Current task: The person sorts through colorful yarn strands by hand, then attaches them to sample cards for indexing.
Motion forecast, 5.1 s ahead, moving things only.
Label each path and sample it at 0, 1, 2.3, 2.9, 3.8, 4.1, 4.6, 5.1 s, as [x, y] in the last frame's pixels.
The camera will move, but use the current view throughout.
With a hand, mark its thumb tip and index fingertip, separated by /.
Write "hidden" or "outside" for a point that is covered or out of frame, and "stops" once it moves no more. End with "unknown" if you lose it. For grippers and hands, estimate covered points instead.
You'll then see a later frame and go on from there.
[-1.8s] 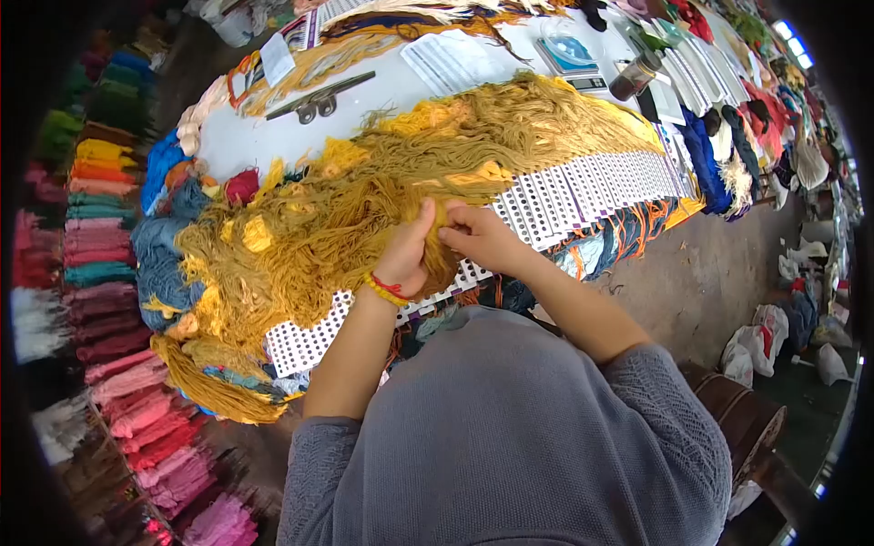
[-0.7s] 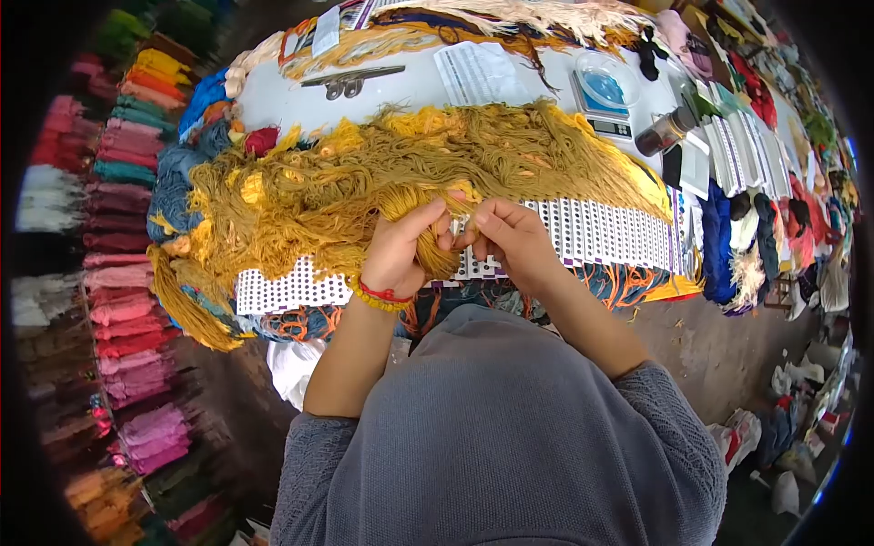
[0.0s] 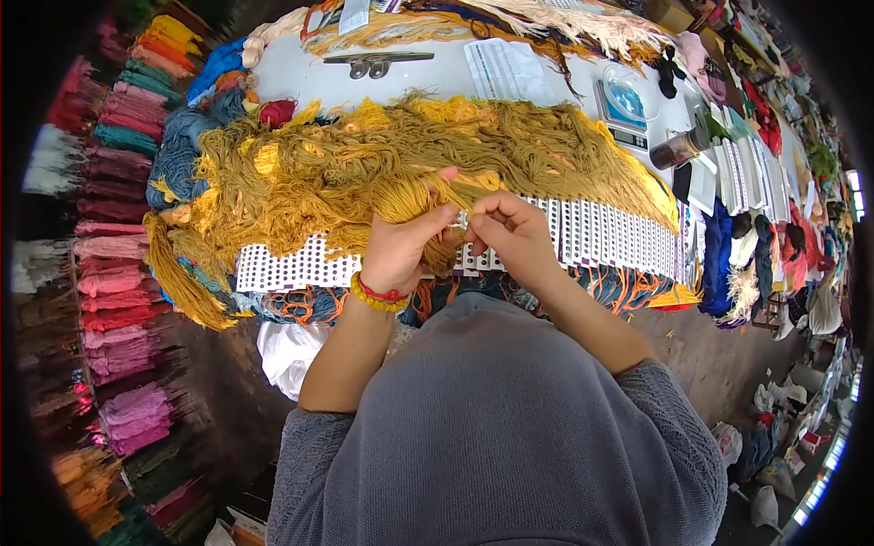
mustard yellow yarn bundle: [408, 202] [389, 239] [394, 223] [396, 225] [396, 219] [400, 229] [320, 205] [299, 172]
thin bunch of mustard yarn strands: hidden hidden hidden hidden hidden hidden [534, 194] [638, 213]
left hand: [452, 206]/[450, 176] [394, 210]/[434, 207] [426, 227]/[438, 209] [435, 240]/[439, 203] [427, 229]/[436, 208] [421, 238]/[437, 224] [259, 175]/[262, 182] [269, 126]/[272, 135]
right hand: [473, 222]/[470, 221] [439, 244]/[436, 236] [438, 250]/[443, 252] [447, 252]/[448, 249] [447, 246]/[446, 242] [466, 242]/[473, 247] [601, 189]/[600, 194] [700, 210]/[694, 210]

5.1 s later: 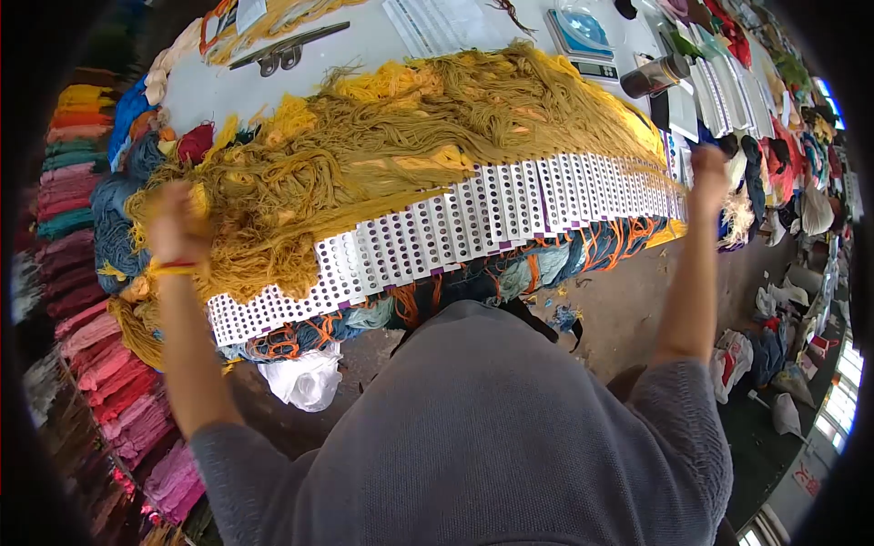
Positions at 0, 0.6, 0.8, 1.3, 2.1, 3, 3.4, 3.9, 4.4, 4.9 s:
mustard yellow yarn bundle: [225, 225] [385, 189] [388, 189] [388, 189] [397, 191] [261, 211] [383, 213] [349, 236] [361, 244] [368, 248]
thin bunch of mustard yarn strands: [628, 164] [531, 168] [532, 168] [540, 170] [541, 172] hidden hidden hidden hidden hidden
left hand: [173, 190]/[181, 197] [461, 191]/[465, 194] [462, 191]/[465, 190] [457, 191]/[455, 194] [452, 189]/[463, 191] [238, 183]/[259, 196] [396, 188]/[438, 187] [387, 242]/[402, 210] [414, 261]/[414, 215] [416, 263]/[426, 233]
right hand: [701, 157]/[693, 156] [476, 192]/[477, 186] [478, 193]/[479, 186] [473, 189]/[483, 182] [479, 194]/[482, 187] [455, 200]/[465, 181] [441, 210]/[435, 209] [421, 259]/[416, 259] [430, 269]/[427, 270] [436, 276]/[437, 279]

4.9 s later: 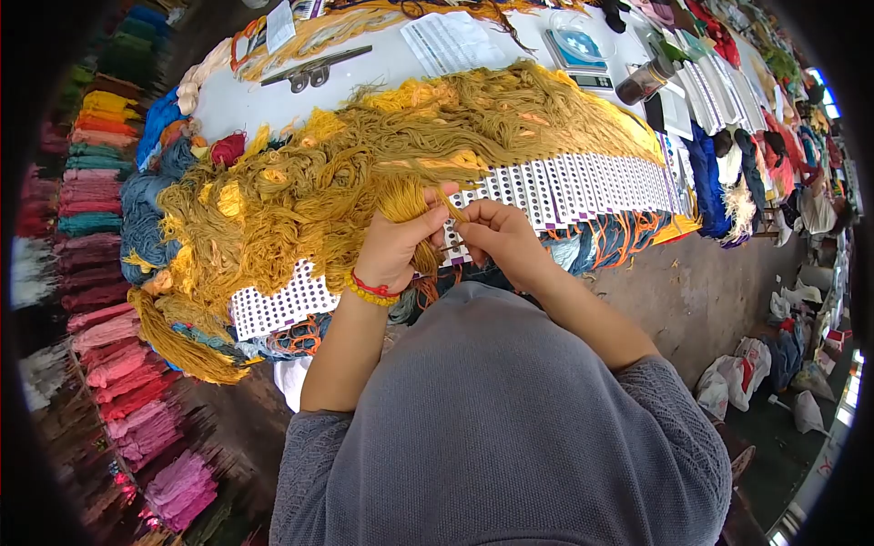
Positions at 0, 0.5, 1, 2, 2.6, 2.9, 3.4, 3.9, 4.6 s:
mustard yellow yarn bundle: [403, 201] [404, 214] [400, 213] [400, 215] [398, 212] [395, 208] [357, 212] [259, 212] [420, 175]
thin bunch of mustard yarn strands: hidden hidden hidden hidden hidden hidden [491, 151] [639, 162] [553, 162]
left hand: [444, 208]/[451, 189] [408, 187]/[457, 193] [405, 188]/[451, 195] [407, 190]/[452, 193] [419, 197]/[453, 197] [422, 202]/[441, 198] [309, 197]/[304, 209] [208, 179]/[219, 175] [493, 185]/[490, 186]
right hand: [460, 227]/[461, 231] [449, 216]/[443, 217] [444, 222]/[441, 225] [457, 208]/[447, 209] [440, 230]/[439, 227] [452, 226]/[452, 233] [542, 132]/[544, 140] [703, 146]/[699, 145] [503, 187]/[505, 180]

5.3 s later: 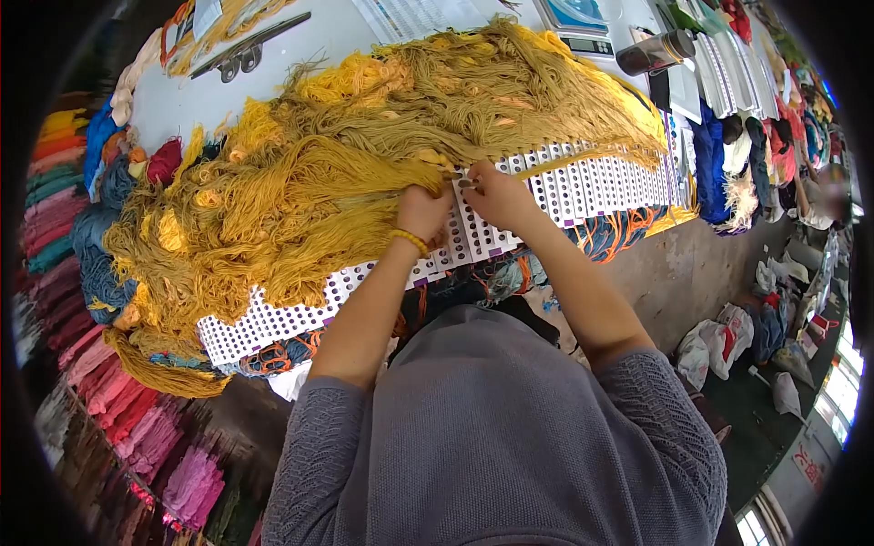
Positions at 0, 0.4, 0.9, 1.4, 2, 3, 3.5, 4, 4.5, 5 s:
mustard yellow yarn bundle: [371, 184] [367, 183] [372, 185] [383, 194] [235, 235] [317, 311] [329, 312] [326, 307] [310, 323] [308, 322]
left hand: [448, 189]/[440, 191] [442, 194]/[430, 192] [447, 194]/[436, 199] [448, 192]/[458, 189] [176, 236]/[186, 239] [304, 287]/[373, 264] [377, 328]/[384, 280] [379, 329]/[377, 286] [331, 310]/[374, 294] [298, 308]/[365, 287]
right hand: [469, 190]/[476, 178] [473, 194]/[480, 182] [473, 195]/[479, 184] [462, 206]/[466, 187] [455, 207]/[464, 179] [403, 298]/[393, 295] [408, 339]/[406, 332] [396, 334]/[402, 331] [426, 312]/[400, 325] [375, 325]/[369, 315]

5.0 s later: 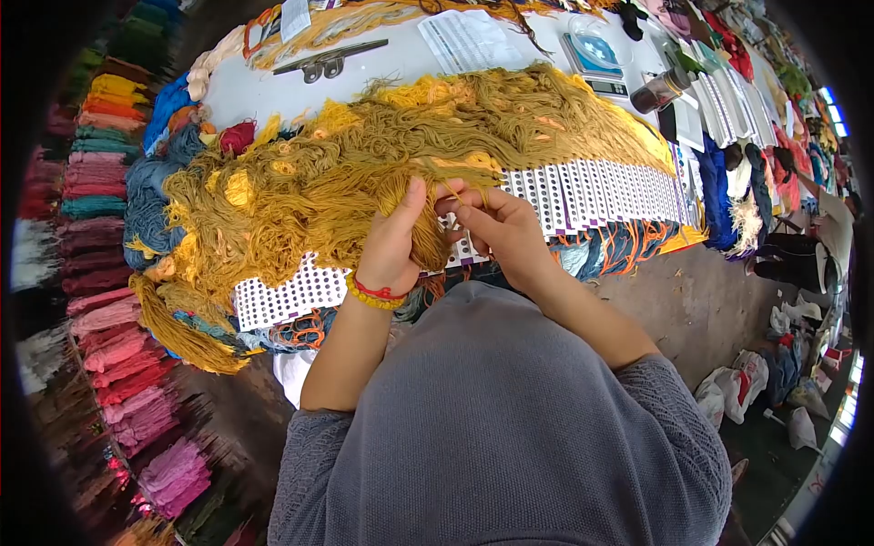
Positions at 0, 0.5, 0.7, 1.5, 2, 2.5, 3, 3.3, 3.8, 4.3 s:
mustard yellow yarn bundle: [406, 202] [406, 202] [405, 202] [404, 202] [416, 198] [423, 196] [304, 224] [332, 171] [447, 173] [448, 176]
thin bunch of mustard yarn strands: hidden hidden hidden hidden hidden [490, 202] [598, 171] [600, 171] [580, 165] [583, 167]
left hand: [409, 176]/[455, 184] [418, 181]/[459, 188] [416, 183]/[457, 188] [416, 184]/[460, 190] [456, 211]/[456, 181] [445, 199]/[460, 201] [222, 210]/[224, 215] [357, 150]/[366, 154] [515, 175]/[517, 181] [514, 178]/[515, 179]
right hand: [459, 210]/[453, 209] [449, 224]/[447, 220] [448, 218]/[446, 217] [451, 232]/[448, 229] [466, 225]/[465, 224] [505, 197]/[513, 193] [681, 169]/[679, 169] [654, 151]/[650, 150] [527, 178]/[529, 175] [524, 176]/[528, 173]

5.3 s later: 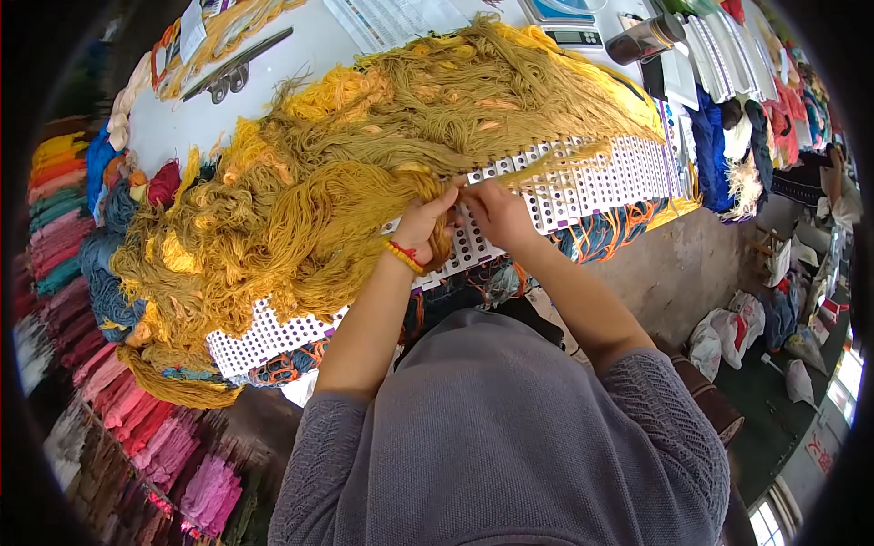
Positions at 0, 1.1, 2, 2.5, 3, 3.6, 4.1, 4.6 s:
mustard yellow yarn bundle: [382, 201] [294, 238] [525, 269] [470, 299] [424, 337] [343, 373] [300, 401] [302, 382]
left hand: [451, 189]/[466, 188] [363, 219]/[377, 216] [582, 260]/[590, 234] [520, 295]/[531, 266] [473, 337]/[470, 303] [388, 388]/[382, 352] [333, 403]/[335, 371] [305, 384]/[342, 352]
right hand: [468, 201]/[472, 190] [428, 236]/[432, 218] [598, 267]/[590, 262] [543, 288]/[536, 282] [498, 328]/[500, 314] [429, 363]/[434, 356] [378, 413]/[374, 409] [348, 383]/[345, 370]

